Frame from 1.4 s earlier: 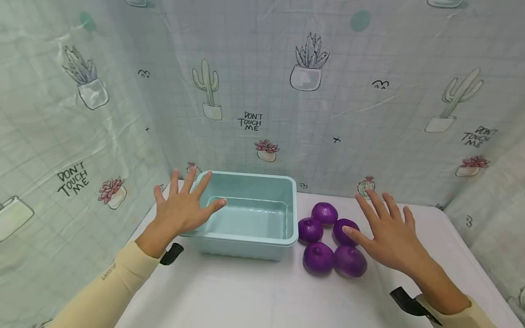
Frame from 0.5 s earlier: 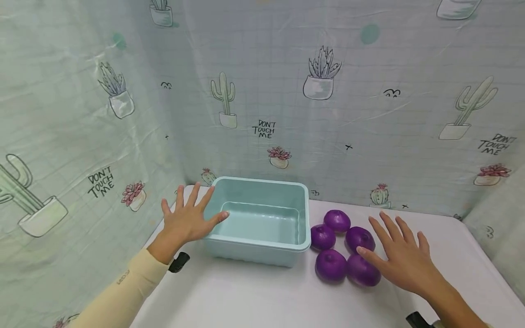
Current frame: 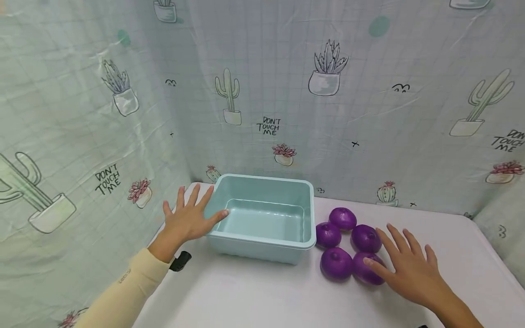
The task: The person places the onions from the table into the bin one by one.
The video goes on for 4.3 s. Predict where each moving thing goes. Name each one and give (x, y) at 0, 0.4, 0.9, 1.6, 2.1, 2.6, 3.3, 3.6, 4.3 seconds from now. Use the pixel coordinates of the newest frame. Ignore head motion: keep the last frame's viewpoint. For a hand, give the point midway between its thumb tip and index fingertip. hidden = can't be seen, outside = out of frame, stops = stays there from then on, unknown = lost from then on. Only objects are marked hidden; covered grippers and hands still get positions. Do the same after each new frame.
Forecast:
purple onion: (368, 269) (368, 269) (368, 269) (368, 269) (368, 267) (372, 265) (355, 253) (346, 249) (326, 236)
right hand: (370, 246) (368, 255) (365, 261) (365, 270) (364, 269) (367, 267) (351, 255) (341, 251) (323, 239)

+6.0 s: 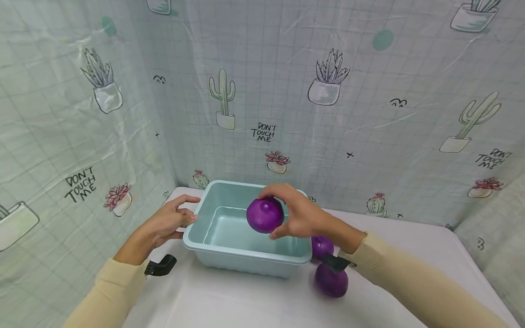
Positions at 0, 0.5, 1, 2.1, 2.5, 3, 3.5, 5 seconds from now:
purple onion: (265, 215) (244, 205) (235, 205) (223, 217) (226, 222) (231, 226) stops
right hand: (262, 221) (241, 210) (231, 209) (220, 219) (223, 224) (231, 212) (270, 216) (322, 281)

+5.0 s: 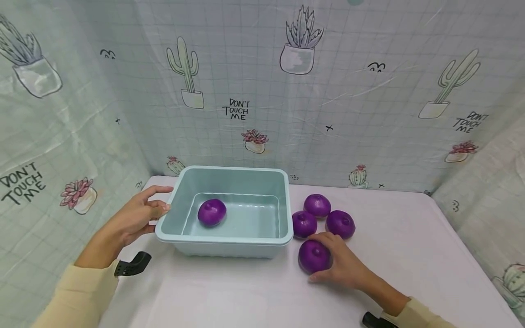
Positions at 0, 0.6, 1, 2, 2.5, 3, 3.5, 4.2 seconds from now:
purple onion: (314, 257) (315, 259) (316, 258) (274, 234) (245, 212) (221, 195) (210, 202) (203, 222)
right hand: (306, 260) (308, 262) (307, 264) (267, 244) (237, 221) (212, 204) (201, 209) (196, 229)

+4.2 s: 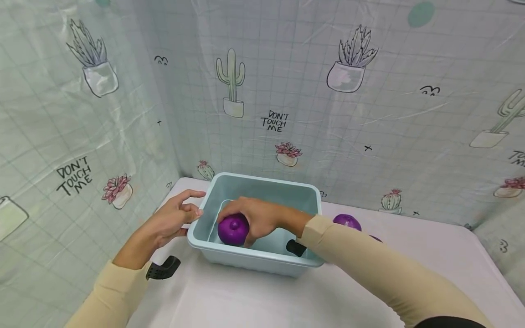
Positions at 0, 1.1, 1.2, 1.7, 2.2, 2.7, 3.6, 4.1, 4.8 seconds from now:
purple onion: (376, 239) (376, 239) (376, 239) (376, 239) (376, 239) (376, 239) (382, 256) (389, 256) (378, 249)
right hand: (228, 237) (235, 228) (240, 222) (291, 202) (359, 214) (375, 245) (371, 255) (374, 257) (364, 250)

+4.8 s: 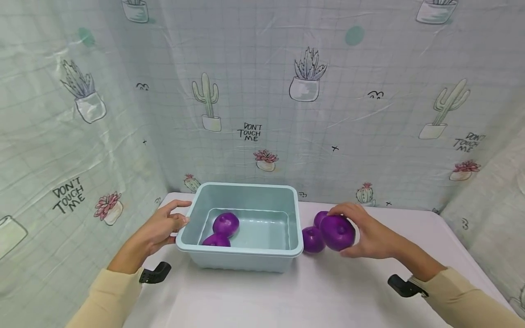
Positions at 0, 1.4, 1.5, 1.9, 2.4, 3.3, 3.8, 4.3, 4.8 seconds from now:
purple onion: (337, 231) (271, 213) (269, 211) (253, 208) (243, 210) (244, 222) (249, 224) (254, 230) (254, 230)
right hand: (332, 237) (268, 219) (265, 217) (249, 213) (239, 215) (242, 226) (244, 222) (245, 211) (291, 190)

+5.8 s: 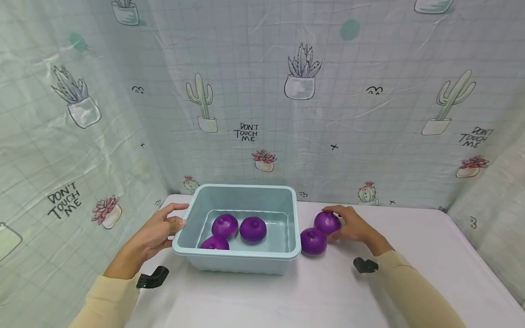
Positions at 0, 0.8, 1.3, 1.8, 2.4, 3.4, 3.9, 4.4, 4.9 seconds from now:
purple onion: (327, 223) (335, 225) (329, 230) (318, 231) (293, 226) (245, 221) (236, 223) (235, 229) (239, 243)
right hand: (325, 225) (332, 229) (326, 234) (315, 234) (292, 233) (245, 227) (235, 230) (236, 236) (233, 244)

